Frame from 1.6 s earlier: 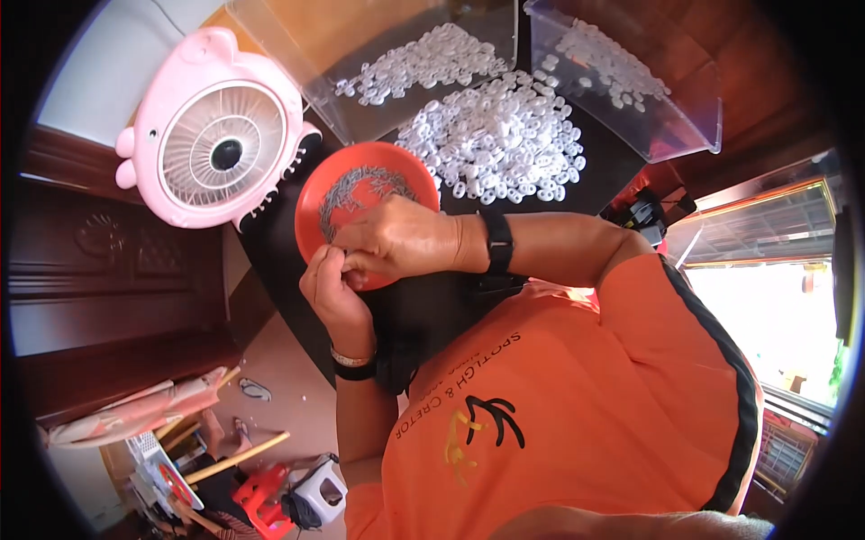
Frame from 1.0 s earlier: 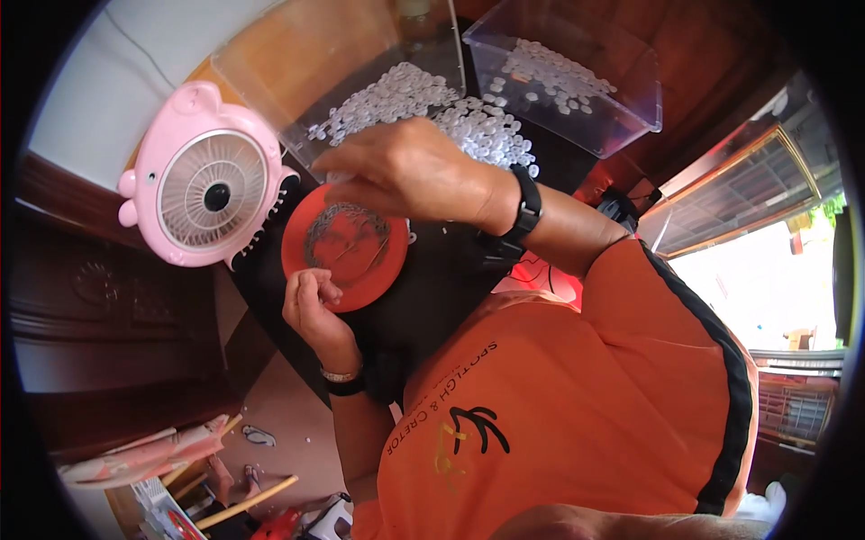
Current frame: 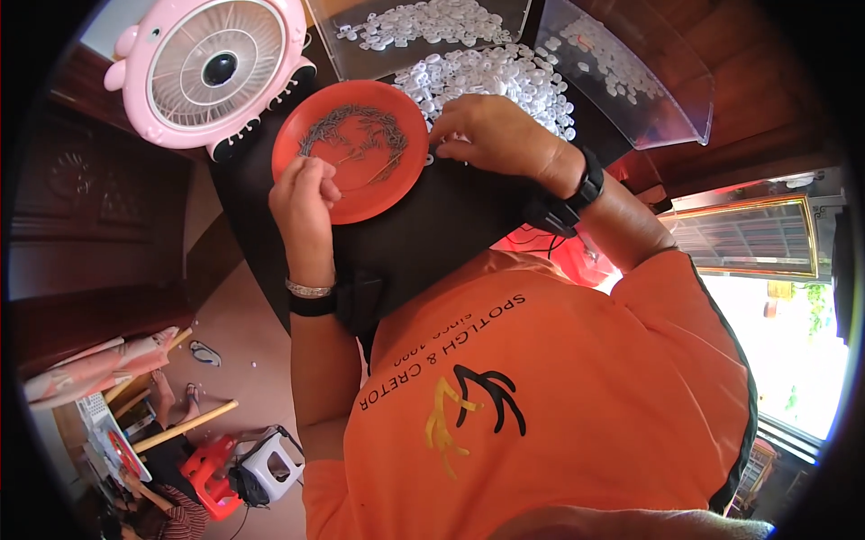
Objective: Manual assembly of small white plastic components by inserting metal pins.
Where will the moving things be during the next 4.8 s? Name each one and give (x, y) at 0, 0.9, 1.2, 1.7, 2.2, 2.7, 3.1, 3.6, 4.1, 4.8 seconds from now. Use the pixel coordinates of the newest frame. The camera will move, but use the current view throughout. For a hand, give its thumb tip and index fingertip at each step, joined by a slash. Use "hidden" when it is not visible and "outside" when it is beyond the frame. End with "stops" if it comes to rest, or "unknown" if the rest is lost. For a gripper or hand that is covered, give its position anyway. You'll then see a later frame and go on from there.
small white plastic piece: hidden (397, 133) (339, 158) (314, 158) (292, 158) (291, 156) (328, 156) stops
left hand: (313, 159)/(330, 172) (324, 159)/(338, 166) (323, 157)/(352, 171) (307, 161)/(327, 163) (284, 158)/(300, 167) (285, 158)/(301, 164) (326, 158)/(337, 170) (337, 160)/(343, 172) (338, 160)/(345, 174) (330, 160)/(340, 171)
right hand: (447, 150)/(440, 143) (412, 132)/(411, 124) (353, 156)/(351, 151) (337, 161)/(315, 153) (347, 157)/(339, 150) (348, 157)/(344, 148) (348, 129)/(343, 128) (335, 142)/(347, 150) (333, 142)/(346, 152) (335, 142)/(340, 145)

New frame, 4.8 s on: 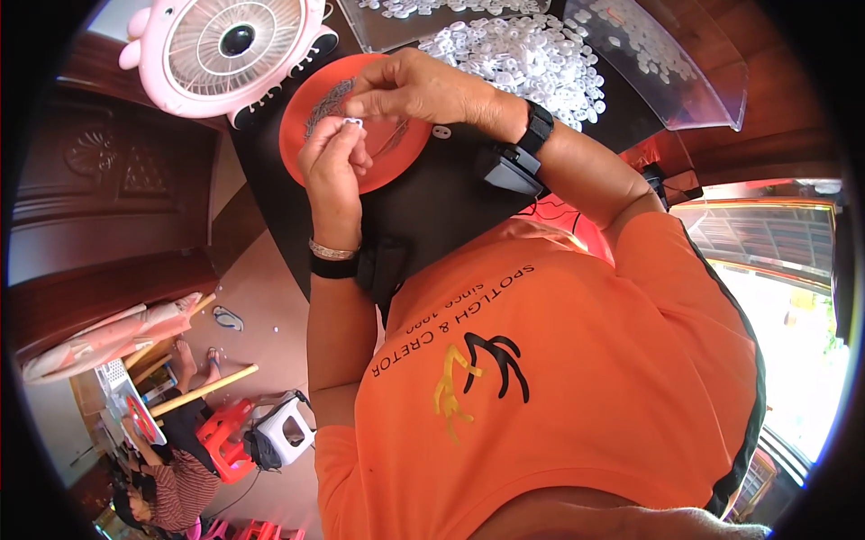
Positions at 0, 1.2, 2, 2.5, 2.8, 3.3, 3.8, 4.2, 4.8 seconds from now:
small white plastic piece: (441, 131) (393, 114) (348, 97) (348, 108) (348, 107) (347, 110) (351, 109) (350, 116) (346, 120)
right hand: (354, 108)/(360, 112) (393, 110)/(389, 116) (354, 96)/(347, 99) (357, 105)/(345, 108) (358, 104)/(345, 107) (350, 104)/(340, 105) (353, 103)/(340, 106) (355, 112)/(342, 110) (361, 136)/(331, 118)

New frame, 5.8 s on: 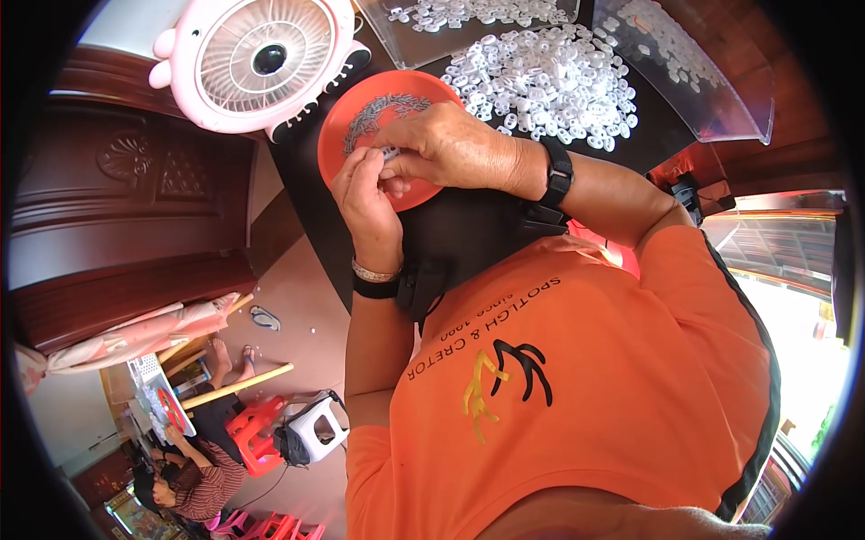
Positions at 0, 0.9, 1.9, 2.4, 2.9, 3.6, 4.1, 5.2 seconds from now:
small white plastic piece: hidden hidden hidden (420, 125) (395, 141) (363, 138) (372, 141) (353, 144)
left hand: (371, 152)/(392, 160) (362, 145)/(389, 156) (366, 144)/(388, 154) (402, 142)/(418, 143) (388, 140)/(401, 150) (358, 144)/(373, 140) (366, 141)/(380, 147) (350, 149)/(361, 156)
right hand: (391, 174)/(380, 154) outside (508, 87)/(502, 85) (419, 113)/(409, 106) (405, 141)/(393, 136) (384, 150)/(375, 138) (401, 144)/(388, 131) (770, 473)/(761, 457)

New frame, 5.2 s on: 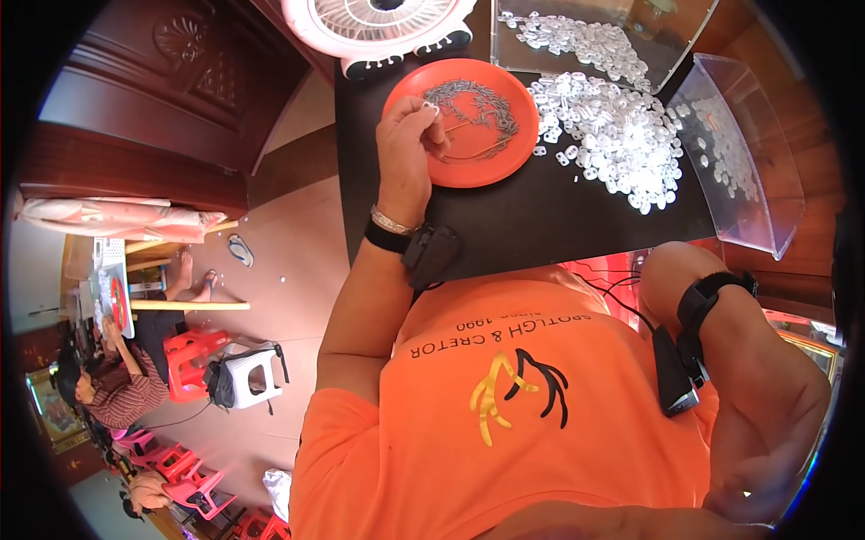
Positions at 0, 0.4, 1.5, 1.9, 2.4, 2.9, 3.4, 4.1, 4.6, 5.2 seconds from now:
small white plastic piece: (431, 107) (432, 104) (412, 99) (418, 101) (457, 118) (460, 119) (462, 122) (464, 122) (462, 124) (432, 107)
thin metal pin: hidden hidden hidden hidden (463, 108) (462, 113) (463, 116) (467, 116) (464, 118) (434, 99)
left hand: (426, 110)/(433, 120) (430, 109)/(436, 120) (408, 99)/(418, 105) (415, 101)/(423, 108) (455, 117)/(459, 130) (457, 119)/(463, 132) (460, 122)/(467, 136) (463, 123)/(468, 134) (462, 123)/(468, 134) (434, 111)/(436, 124)
right hand: (729, 512)/(723, 497) outside/(729, 524) (463, 135)/(449, 126) (471, 113)/(464, 104) (470, 95)/(470, 105) (461, 104)/(463, 116) (463, 106)/(463, 120) (466, 104)/(471, 124) (461, 111)/(462, 122) (519, 63)/(519, 61)

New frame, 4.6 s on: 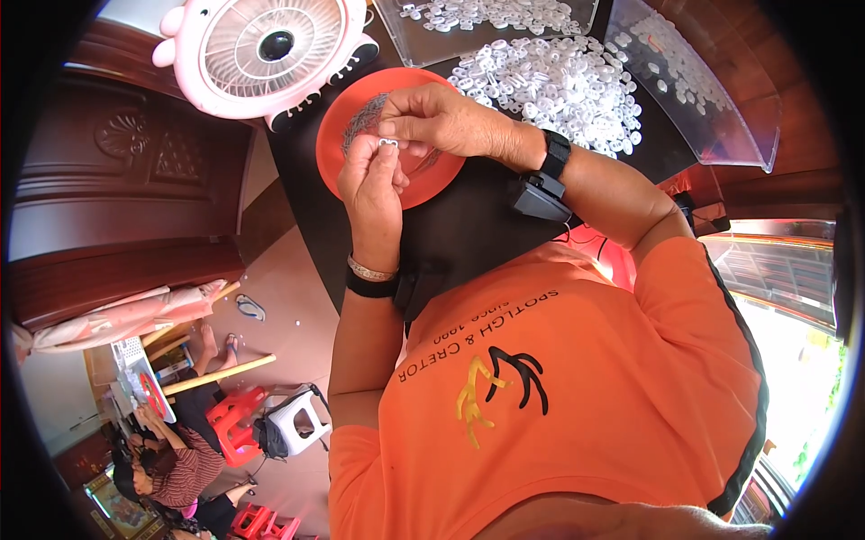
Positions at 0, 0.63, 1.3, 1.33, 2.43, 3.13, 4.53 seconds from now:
small white plastic piece: (388, 143) (352, 139) (369, 142) (369, 142) (371, 142) (380, 145) (382, 154)
thin metal pin: (388, 136) (352, 130) (371, 134) (370, 133) (369, 132) (381, 136) hidden
small white plastic piece: hidden hidden hidden hidden (388, 121) (381, 124) (383, 149)
left hand: (388, 143)/(398, 151) (356, 142)/(363, 153) (367, 143)/(377, 154) (367, 143)/(377, 153) (363, 144)/(379, 147) (376, 147)/(384, 153) (366, 152)/(389, 157)
right hand: (381, 132)/(389, 140) (426, 57)/(428, 53) (465, 79)/(456, 70) (459, 78)/(450, 69) (392, 119)/(386, 118) (388, 121)/(380, 120) (392, 171)/(374, 147)

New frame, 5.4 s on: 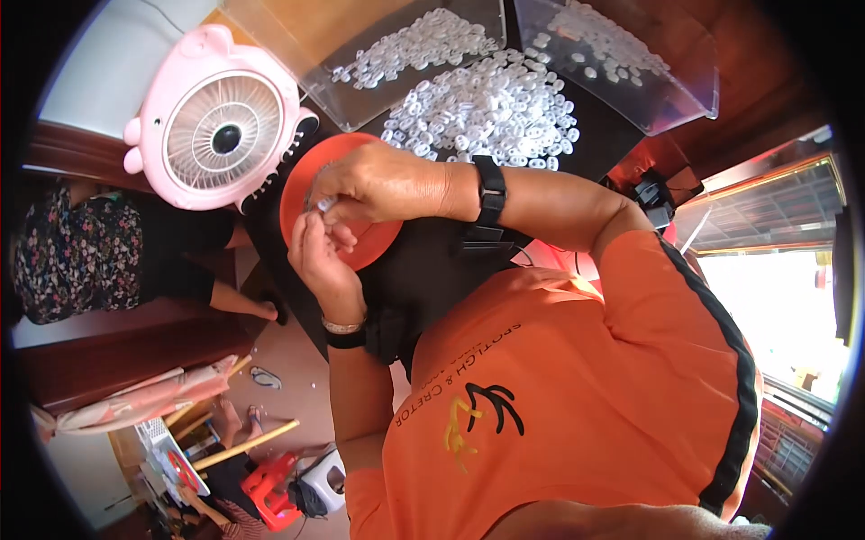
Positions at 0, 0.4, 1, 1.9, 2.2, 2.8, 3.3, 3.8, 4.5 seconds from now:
small white plastic piece: hidden hidden hidden hidden hidden hidden hidden (342, 156) (313, 186)
left hand: (309, 215)/(331, 216) (317, 206)/(336, 208) (332, 195)/(348, 202) (346, 196)/(361, 210) unknown
right hand: (336, 213)/(323, 197) outside (427, 93)/(417, 89) (416, 111)/(415, 109) (435, 112)/(432, 111) (406, 122)/(407, 119) (415, 127)/(412, 124) (342, 154)/(342, 150) (322, 188)/(322, 185)

